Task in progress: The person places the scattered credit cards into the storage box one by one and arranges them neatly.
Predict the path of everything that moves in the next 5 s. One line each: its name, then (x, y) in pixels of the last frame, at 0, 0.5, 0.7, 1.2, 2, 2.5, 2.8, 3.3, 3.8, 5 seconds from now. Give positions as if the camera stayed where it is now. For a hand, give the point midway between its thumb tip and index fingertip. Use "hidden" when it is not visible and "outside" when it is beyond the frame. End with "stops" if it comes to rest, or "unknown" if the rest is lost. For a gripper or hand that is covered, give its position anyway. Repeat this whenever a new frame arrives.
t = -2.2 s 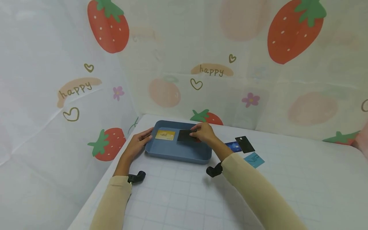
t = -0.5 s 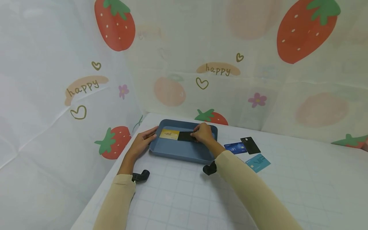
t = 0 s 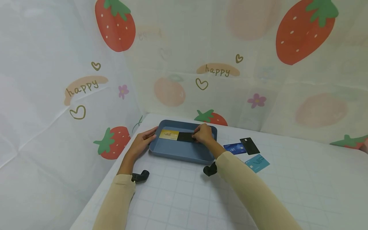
right hand: (190, 133) (191, 133) (191, 133) (191, 132) (192, 131) (193, 130) (195, 132) (200, 137) (206, 142) (222, 142)

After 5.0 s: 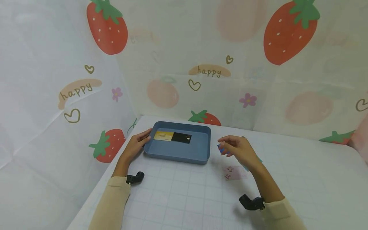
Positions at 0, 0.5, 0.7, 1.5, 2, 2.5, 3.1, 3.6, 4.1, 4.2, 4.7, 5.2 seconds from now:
light blue VIP card: (249, 161) (249, 161) (249, 161) (249, 161) (249, 161) (249, 161) (249, 160) (250, 160) (254, 162) (255, 163) (257, 163) (259, 162)
right hand: (215, 141) (226, 139) (230, 140) (242, 149) (245, 155) (244, 157) (245, 157) (246, 156) (251, 156) (252, 156) (255, 156) (258, 153)

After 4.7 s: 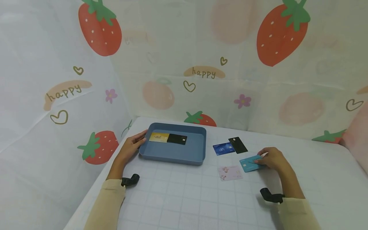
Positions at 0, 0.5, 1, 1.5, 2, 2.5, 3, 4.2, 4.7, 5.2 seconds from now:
light blue VIP card: (252, 164) (254, 162) (250, 159) (241, 158) (234, 156) (228, 153) (219, 154) (206, 144) (200, 140) (195, 139)
right hand: (250, 156) (253, 154) (248, 150) (239, 148) (233, 146) (229, 145) (221, 146) (208, 137) (203, 134) (198, 133)

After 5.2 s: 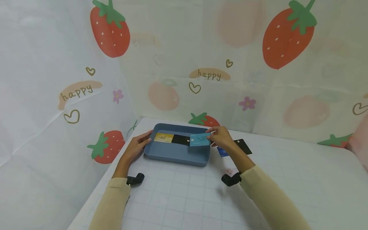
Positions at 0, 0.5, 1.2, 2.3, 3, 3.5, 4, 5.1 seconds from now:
light blue VIP card: (200, 140) (197, 140) (194, 139) (190, 138) stops
right hand: (202, 134) (200, 134) (196, 134) (192, 134) (193, 134) stops

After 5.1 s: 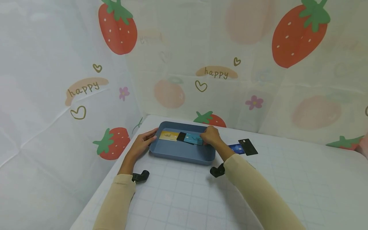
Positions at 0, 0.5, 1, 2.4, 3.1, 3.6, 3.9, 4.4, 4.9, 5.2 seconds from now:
right hand: (199, 135) (198, 132) (198, 132) (201, 137) (205, 141) (209, 145) (212, 147) (218, 150) (225, 151) (229, 154)

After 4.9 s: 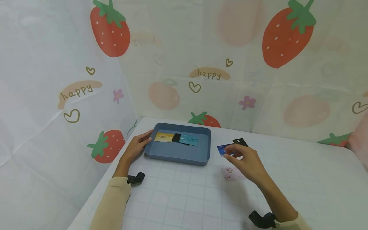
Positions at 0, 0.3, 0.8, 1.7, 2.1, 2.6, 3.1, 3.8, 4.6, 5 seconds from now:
right hand: (219, 151) (223, 153) (229, 158) (233, 162) (233, 165) (230, 170) stops

